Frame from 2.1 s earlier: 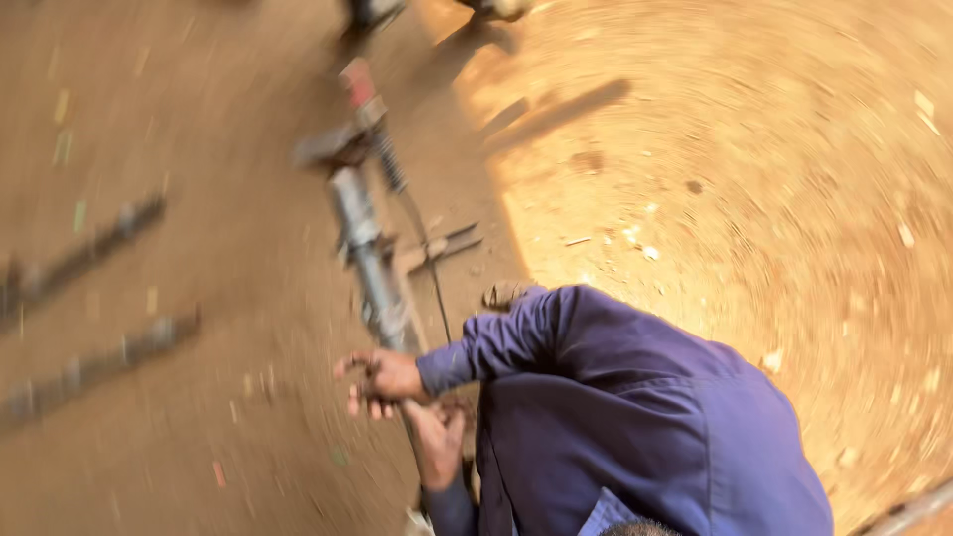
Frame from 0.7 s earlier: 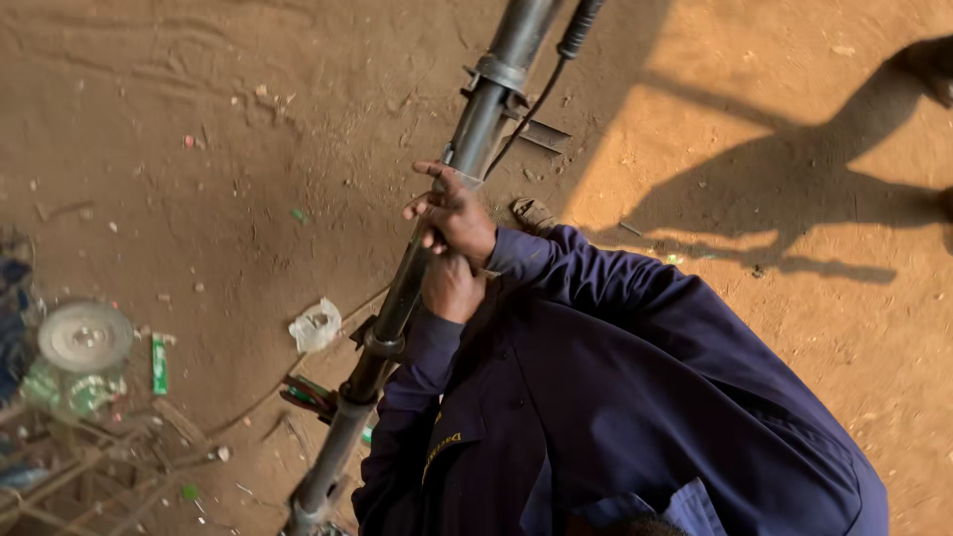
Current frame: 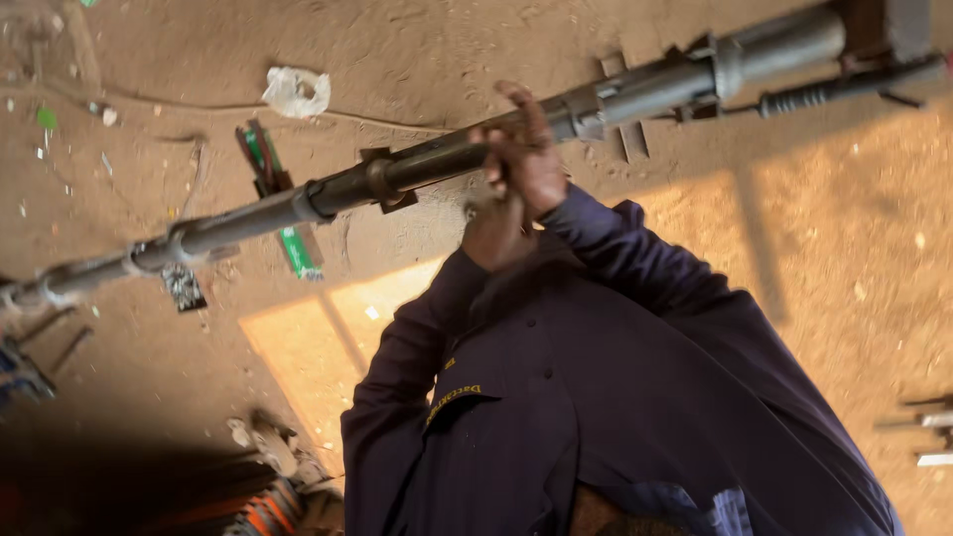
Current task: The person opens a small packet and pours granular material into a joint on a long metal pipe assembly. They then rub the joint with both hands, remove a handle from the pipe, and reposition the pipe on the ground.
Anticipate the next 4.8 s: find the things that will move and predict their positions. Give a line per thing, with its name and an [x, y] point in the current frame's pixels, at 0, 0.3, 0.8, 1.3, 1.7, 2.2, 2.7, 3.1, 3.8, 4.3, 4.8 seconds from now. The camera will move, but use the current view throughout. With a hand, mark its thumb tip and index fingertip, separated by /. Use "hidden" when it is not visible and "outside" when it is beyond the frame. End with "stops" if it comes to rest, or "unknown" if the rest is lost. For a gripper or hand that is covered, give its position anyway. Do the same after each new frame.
left hand: [531, 225]/[519, 184] [525, 225]/[505, 198] [520, 241]/[496, 186] [496, 216]/[483, 194] [514, 210]/[496, 175] [510, 201]/[493, 142] [482, 232]/[451, 135] [477, 246]/[469, 131] [435, 163]/[418, 146] [431, 158]/[427, 150] [396, 121]/[393, 130]
right hand: [496, 133]/[506, 83] [482, 141]/[486, 94] [475, 146]/[478, 97] [463, 141]/[463, 94] [458, 127]/[458, 78] [481, 92]/[471, 66] [539, 75]/[454, 58] [540, 84]/[460, 80] [575, 94]/[512, 82] [576, 108]/[519, 91] [557, 103]/[511, 89]

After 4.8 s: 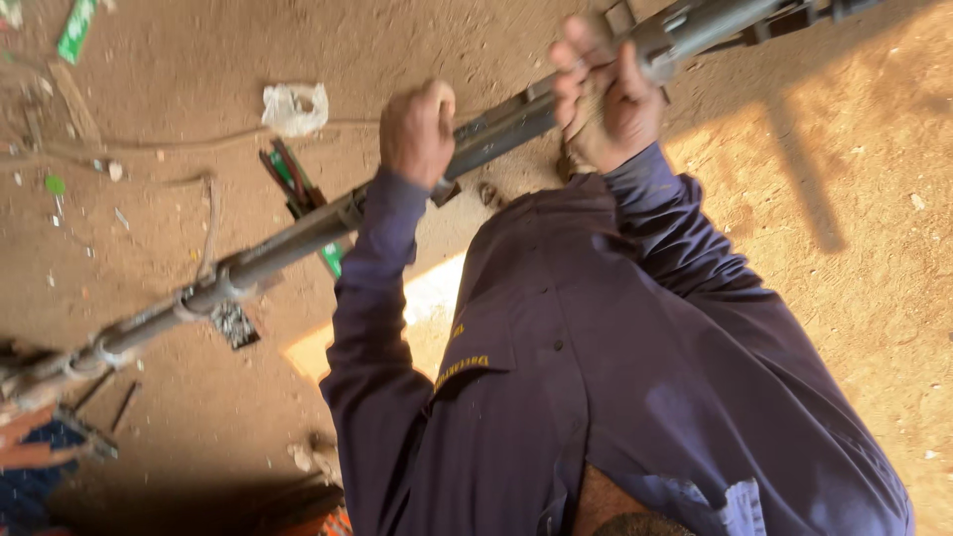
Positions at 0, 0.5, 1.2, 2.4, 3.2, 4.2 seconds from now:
left hand: [447, 101]/[446, 110] [571, 135]/[577, 80] [580, 115]/[576, 90] [466, 329]/[459, 327] outside [471, 292]/[442, 270]
right hand: [640, 38]/[582, 35] [636, 46]/[553, 17] [594, 37]/[530, 35] [489, 188]/[471, 203] [453, 248]/[443, 255] [443, 299]/[441, 285]

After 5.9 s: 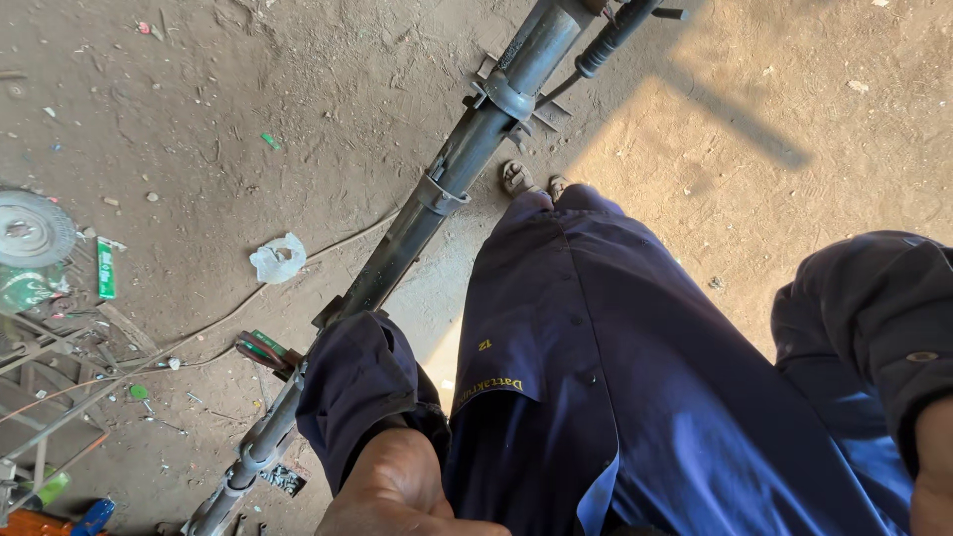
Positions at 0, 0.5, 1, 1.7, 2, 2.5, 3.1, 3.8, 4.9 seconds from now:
welding electrode holder with black handle and red tip: [622, 30] [622, 30] [622, 30] [622, 30] outside outside [858, 74] [801, 68] outside
left hand: outside/[441, 535] [449, 507]/[461, 505] [561, 491]/[553, 439] [541, 150]/[503, 137] [552, 121]/[511, 83] [548, 113]/[499, 67] [509, 116]/[471, 77] [400, 274]/[356, 239] [411, 271]/[365, 250]

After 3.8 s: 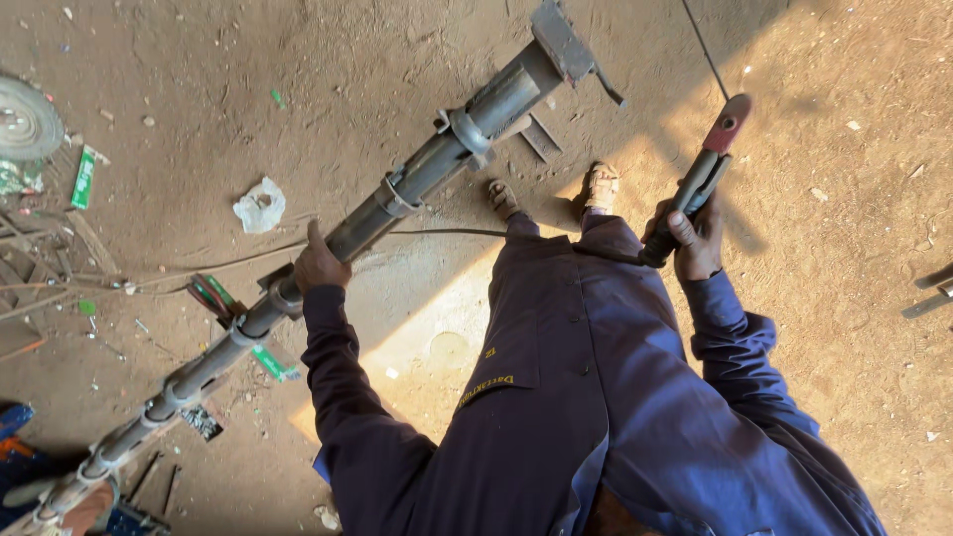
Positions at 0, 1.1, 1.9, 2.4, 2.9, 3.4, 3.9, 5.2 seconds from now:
welding electrode holder with black handle and red tip: [698, 179] [692, 57] [605, 84] [605, 84] hidden hidden hidden hidden
long steel pipe with collars: [286, 293] [288, 288] [189, 393] stops
left hand: [347, 259]/[312, 219] [354, 260]/[315, 231] [528, 333]/[504, 318] [481, 392]/[469, 391] [573, 377]/[574, 371] [467, 401]/[464, 407] [336, 427]/[330, 428] [193, 373]/[193, 380]
right hand: [675, 215]/[685, 182] [661, 86]/[668, 73] [600, 125]/[603, 111] [524, 246]/[528, 240] [430, 274]/[431, 271] [372, 346]/[375, 336] [318, 358]/[320, 350] [293, 364]/[298, 354]

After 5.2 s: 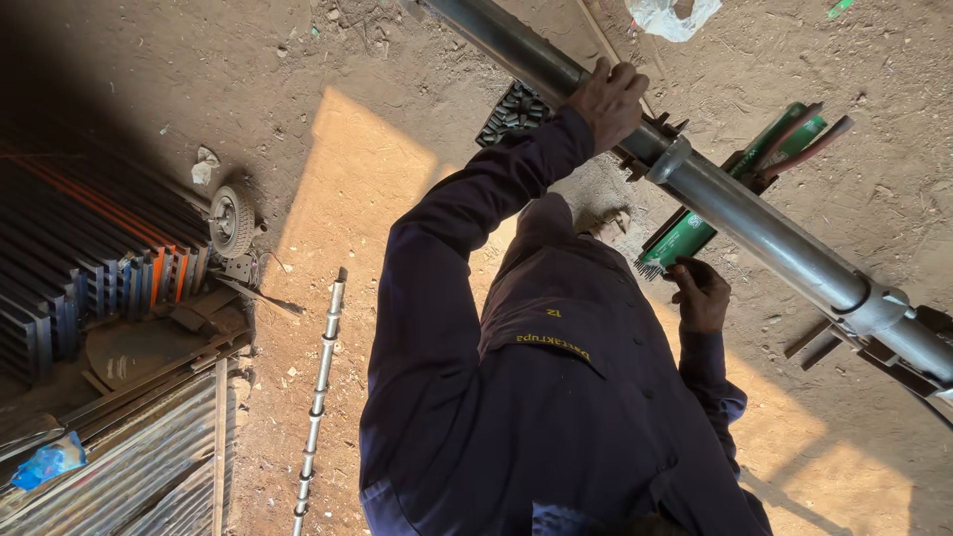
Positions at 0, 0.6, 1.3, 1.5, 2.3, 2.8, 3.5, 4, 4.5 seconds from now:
long steel pipe with collars: [667, 159] [667, 159] [667, 159] [667, 159] [628, 145] [602, 127] [601, 126] [581, 85] [568, 68]
left hand: [637, 110]/[619, 109] [616, 116]/[616, 109] [584, 84]/[592, 84] [593, 95]/[603, 94] [589, 100]/[588, 95] [586, 97]/[593, 94] [589, 95]/[576, 95] [590, 80]/[583, 76] [578, 60]/[577, 56]
right hand: [677, 267]/[677, 258] [681, 244]/[684, 235] [642, 235]/[650, 230] [640, 240]/[647, 237] [837, 307]/[881, 341] [822, 287]/[823, 296] [859, 293]/[878, 312] [858, 309]/[870, 324] [885, 380]/[877, 387]

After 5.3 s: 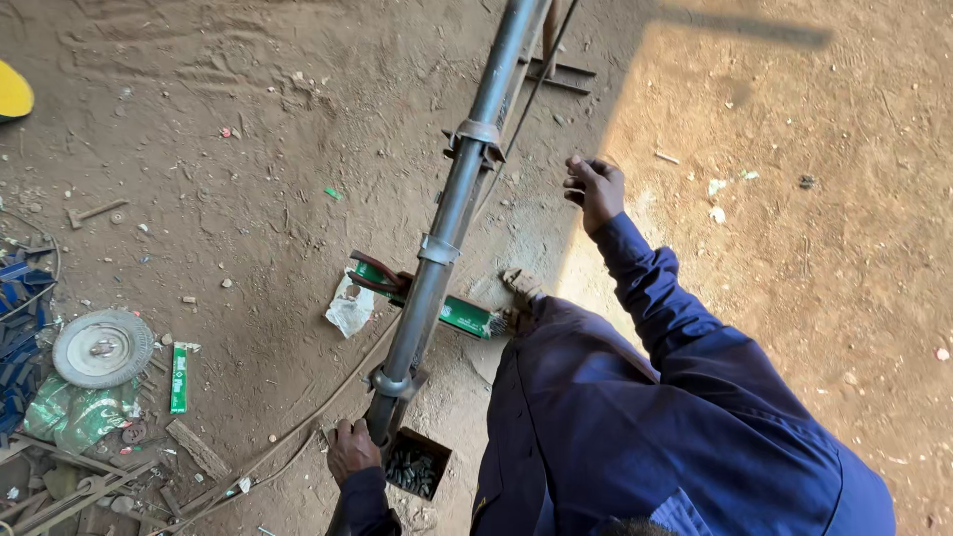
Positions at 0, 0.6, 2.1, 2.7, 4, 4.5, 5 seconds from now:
left hand: [362, 431]/[360, 422] [358, 437]/[357, 435] [469, 174]/[466, 166] [520, 79]/[530, 79] outside outside [584, 52]/[583, 48]
right hand: [576, 158]/[570, 162] [591, 172]/[586, 177] outside [558, 9]/outside [563, 11]/[550, 22] outside/[583, 8] outside

